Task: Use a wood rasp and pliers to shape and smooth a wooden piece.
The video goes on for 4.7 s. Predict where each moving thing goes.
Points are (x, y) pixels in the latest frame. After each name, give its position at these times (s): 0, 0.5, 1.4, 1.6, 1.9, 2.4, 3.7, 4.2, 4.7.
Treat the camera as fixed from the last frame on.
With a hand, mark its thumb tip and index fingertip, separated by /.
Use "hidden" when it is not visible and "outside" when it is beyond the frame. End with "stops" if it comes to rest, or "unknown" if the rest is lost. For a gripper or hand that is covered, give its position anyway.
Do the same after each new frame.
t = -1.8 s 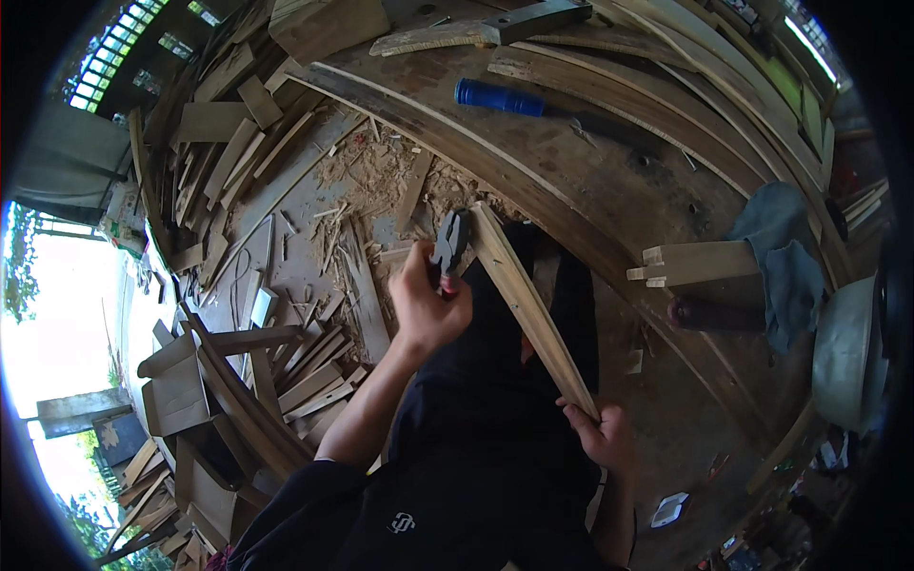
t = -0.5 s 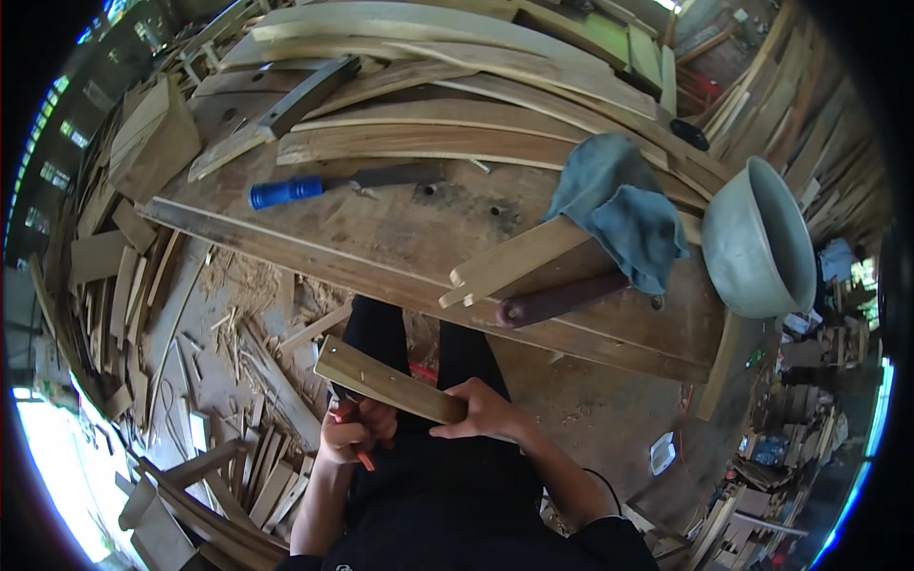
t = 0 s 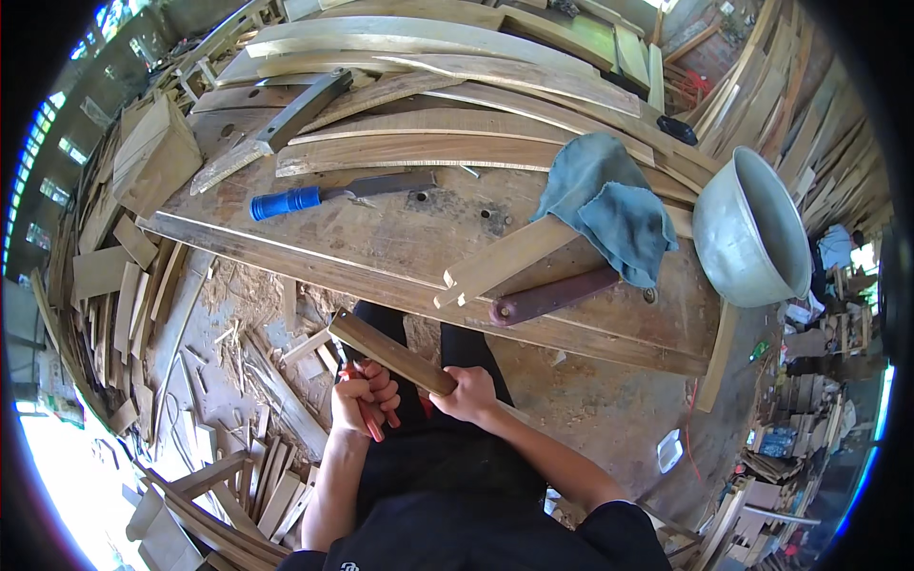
red-handled pliers: (357, 385) (386, 403) (731, 168) (725, 167) (435, 288) (341, 399) (375, 406) (365, 392) (332, 397)
wooden slat with nails: (407, 363) (406, 359) (463, 356) (467, 351) (472, 370) (442, 363) (408, 394) (404, 383) (403, 396)
left hand: (372, 397)/(365, 377) (376, 381)/(368, 384) (732, 195)/(713, 166) (716, 195)/(700, 162) (431, 360)/(451, 252) (345, 419)/(326, 373) (404, 406)/(387, 390) (394, 396)/(381, 384) (374, 400)/(356, 385)
right hand: (430, 390)/(446, 383) (444, 374)/(457, 372) (470, 383)/(486, 377) (474, 386)/(488, 376) (489, 407)/(497, 383) (479, 412)/(518, 407) (413, 399)/(412, 378) (377, 385)/(391, 379) (373, 396)/(379, 372)

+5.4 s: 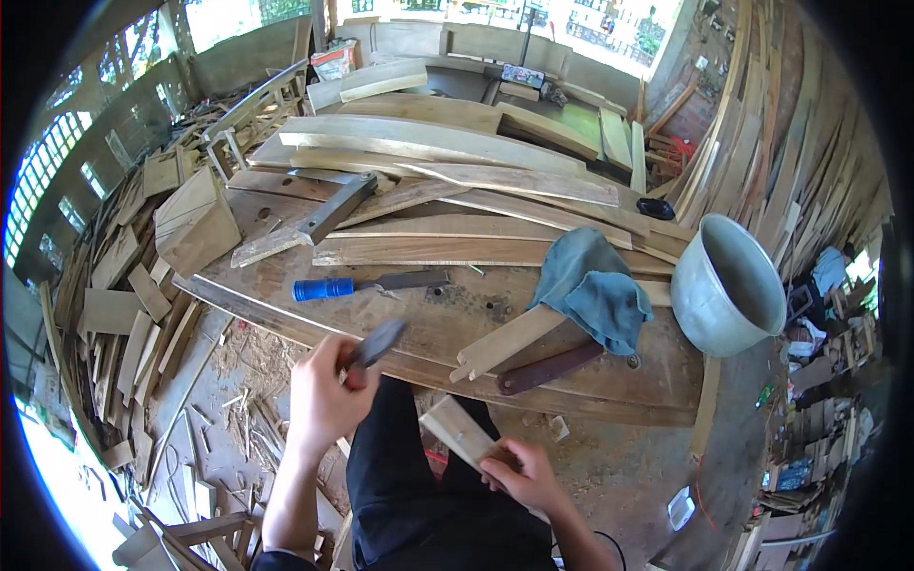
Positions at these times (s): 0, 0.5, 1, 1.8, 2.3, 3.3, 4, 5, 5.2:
red-handled pliers: (360, 363) (478, 295) stops
wooden slat with nails: (476, 447) (486, 456) (482, 439) (430, 397) (432, 400) (435, 394) (454, 411) (444, 415) (456, 410)
blue-handled chisel: (367, 284) (367, 284) (354, 300) (379, 453) (381, 445) (358, 446) (381, 416) (338, 428) (304, 340)
left hand: (374, 370)/(359, 356) (440, 275)/(439, 256) (339, 311)/(330, 297) (381, 466)/(393, 473) (385, 455)/(389, 466) (376, 424)/(373, 445) (397, 409)/(400, 430) (359, 428)/(345, 447) (318, 332)/(311, 343)
right hand: (481, 464)/(485, 463) (495, 473)/(498, 475) (490, 459)/(490, 461) (437, 416)/(446, 426) (440, 416)/(453, 428) (436, 411)/(451, 419) (448, 406)/(454, 433) (437, 429)/(448, 446) (468, 431)/(457, 450)

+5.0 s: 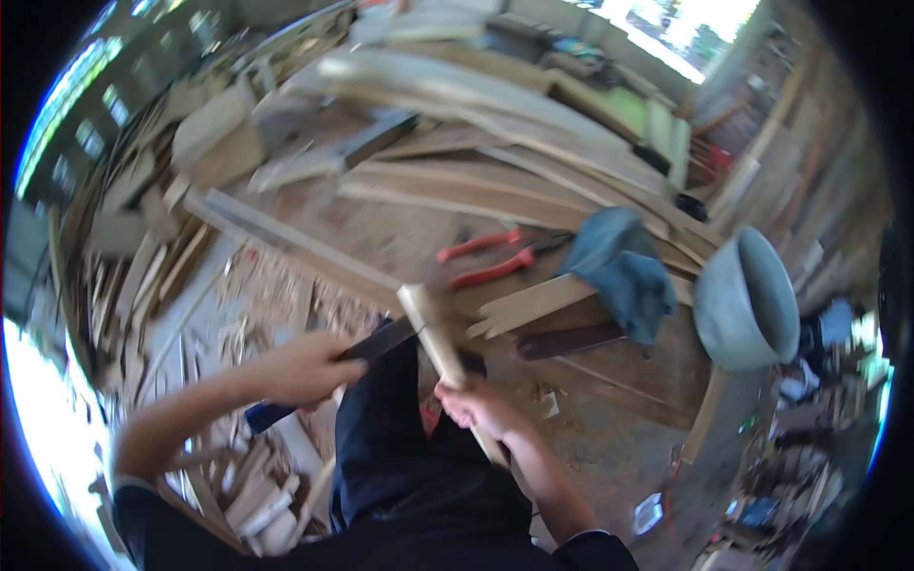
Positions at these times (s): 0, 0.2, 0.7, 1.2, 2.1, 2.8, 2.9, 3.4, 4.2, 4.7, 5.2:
red-handled pliers: (503, 253) (503, 253) (503, 253) (425, 233) (403, 367) (380, 371) (369, 373) (381, 404) (460, 401) (475, 406) (465, 408)
wooden slat with nails: (450, 368) (465, 366) (489, 392) (452, 381) (456, 359) (441, 357) (437, 358) (451, 360) (499, 344) (504, 336) (496, 341)
blue-handled chisel: (340, 365) (316, 264) (360, 195) stops
left hand: (361, 368)/(342, 387) (334, 258)/(323, 270) (493, 261)/(486, 221) (409, 277)/(408, 228) (380, 401)/(383, 353) (374, 392)/(364, 347) (369, 401)/(357, 350) (392, 457)/(384, 381) (447, 448)/(473, 374) (481, 446)/(486, 378) (477, 445)/(487, 376)
right hand: (440, 382)/(449, 402) (474, 390)/(457, 408) (506, 410)/(495, 431) (472, 394)/(472, 416) (468, 365)/(461, 383) (455, 366)/(449, 381) (456, 373)/(453, 384) (467, 392)/(456, 396) (493, 382)/(489, 373) (519, 383)/(500, 376) (504, 392)/(491, 379)

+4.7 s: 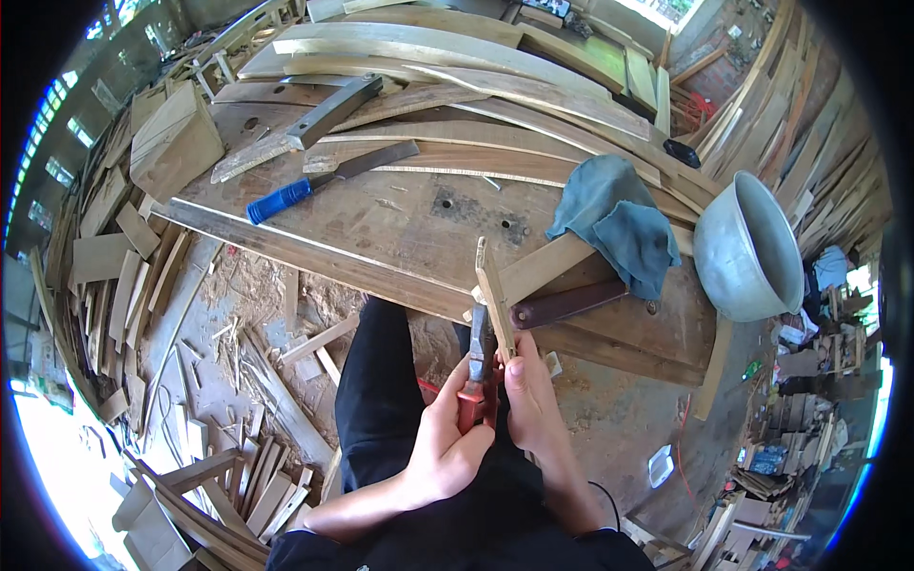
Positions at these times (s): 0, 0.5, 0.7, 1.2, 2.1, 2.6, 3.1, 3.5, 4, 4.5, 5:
red-handled pliers: (474, 385) (464, 388) (463, 384) (429, 392) (452, 426) (457, 429) (479, 445) (475, 488) (490, 487) (496, 490) (487, 489)
wooden slat with nails: (496, 307) (488, 314) (483, 314) (495, 329) (490, 334) (496, 342) (514, 349) (515, 430) (555, 417) (564, 418) (552, 418)
left hand: (486, 427)/(483, 353) (481, 425)/(483, 351) (473, 411)/(474, 343) (443, 436)/(440, 357) (409, 478)/(497, 393) (411, 483)/(505, 397) (443, 490)/(531, 407) (470, 517)/(515, 474) (446, 535)/(527, 477) (450, 533)/(535, 485) (463, 532)/(527, 495)
right hand: (518, 357)/(497, 349) (503, 368)/(488, 354) (495, 371)/(478, 358) (484, 367)/(500, 365) (487, 367)/(489, 341) (493, 374)/(501, 342) (496, 386)/(515, 357) (481, 436)/(504, 407) (486, 423)/(516, 423) (493, 413)/(521, 423) (487, 429)/(513, 432)

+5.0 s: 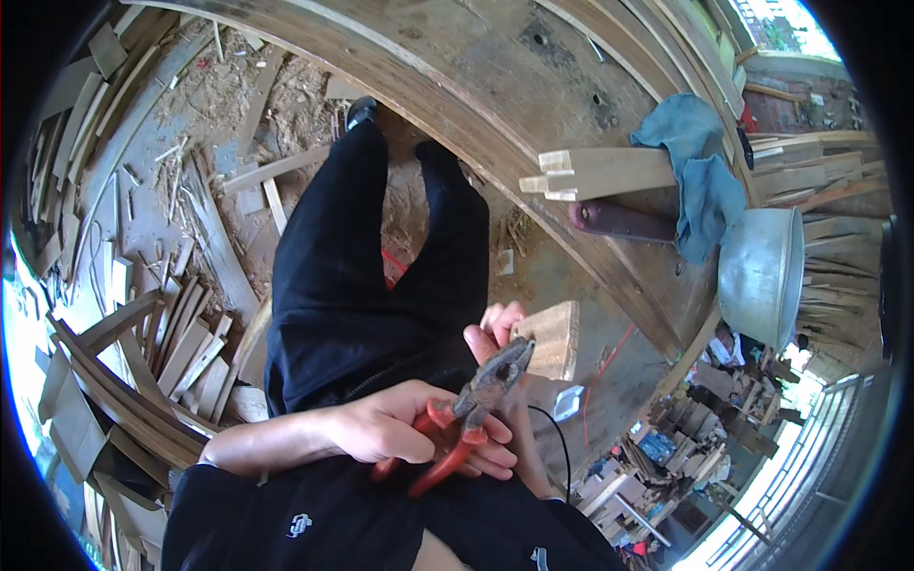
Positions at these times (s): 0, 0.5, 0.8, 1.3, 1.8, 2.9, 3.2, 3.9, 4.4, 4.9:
red-handled pliers: (463, 414) (456, 408) (453, 404) (449, 360) (421, 347) (783, 227) (759, 223) (547, 402) (533, 413) (534, 405)
wooden slat with nails: (546, 341) (535, 335) (525, 328) (513, 282) (460, 262) (454, 246) (489, 256) (621, 320) (594, 324) (595, 314)
left hand: (426, 467)/(505, 431) (415, 462)/(503, 409) (421, 457)/(500, 423) (410, 432)/(458, 399) (406, 402)/(441, 358) (772, 232)/(761, 222) (737, 229)/(737, 233) (501, 460)/(572, 404) (472, 473)/(561, 417) (477, 473)/(558, 414)
right hand: (465, 330)/(495, 342) (464, 331)/(493, 342) (466, 330)/(487, 339) (467, 330)/(476, 312) (446, 305)/(463, 285) (441, 285)/(452, 268) (469, 295)/(480, 272) (567, 355)/(562, 338) (533, 362)/(536, 341) (528, 354)/(523, 321)

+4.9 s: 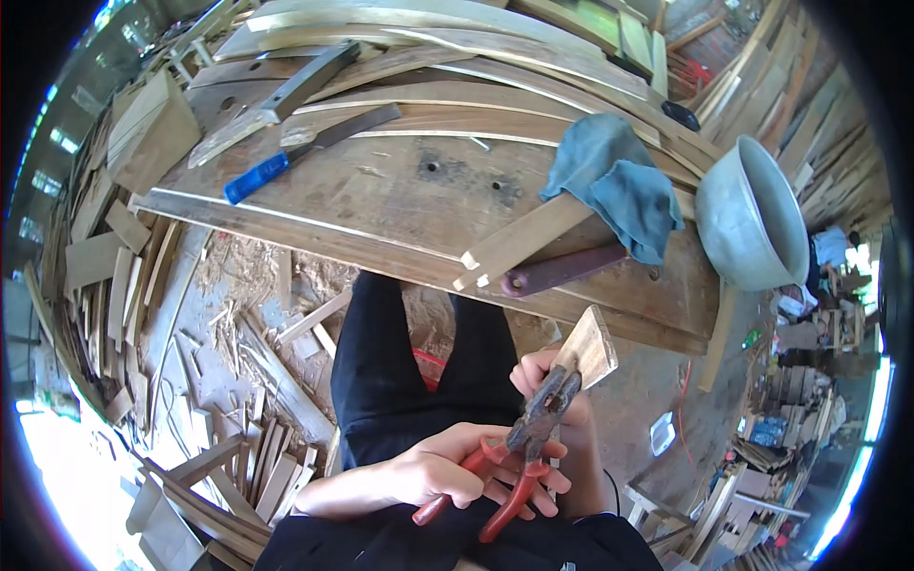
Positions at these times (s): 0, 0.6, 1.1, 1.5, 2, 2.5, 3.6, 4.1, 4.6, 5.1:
red-handled pliers: (518, 448) (500, 437) (486, 429) (475, 422) (488, 388) (763, 268) (530, 434) (445, 421) (419, 420) (413, 418)
wooden slat with nails: (583, 354) (565, 351) (551, 349) (540, 347) (595, 358) (644, 381) (658, 373) (492, 391) (482, 344) (440, 370)
left hand: (470, 507)/(556, 450) (495, 481)/(541, 432) (505, 479)/(536, 447) (462, 478)/(509, 431) (470, 446)/(523, 402) (751, 292)/(762, 285) (497, 463)/(553, 419) (444, 438)/(477, 412) (407, 459)/(446, 404) (394, 450)/(414, 391)
right hand: (532, 410)/(523, 384) (410, 341)/(404, 344) (425, 351)/(418, 339) (505, 374)/(527, 356) (551, 372)/(575, 381) (622, 370)/(627, 381) (679, 418)/(599, 392) (510, 438)/(538, 392) (483, 386)/(517, 374) (449, 405)/(479, 397)

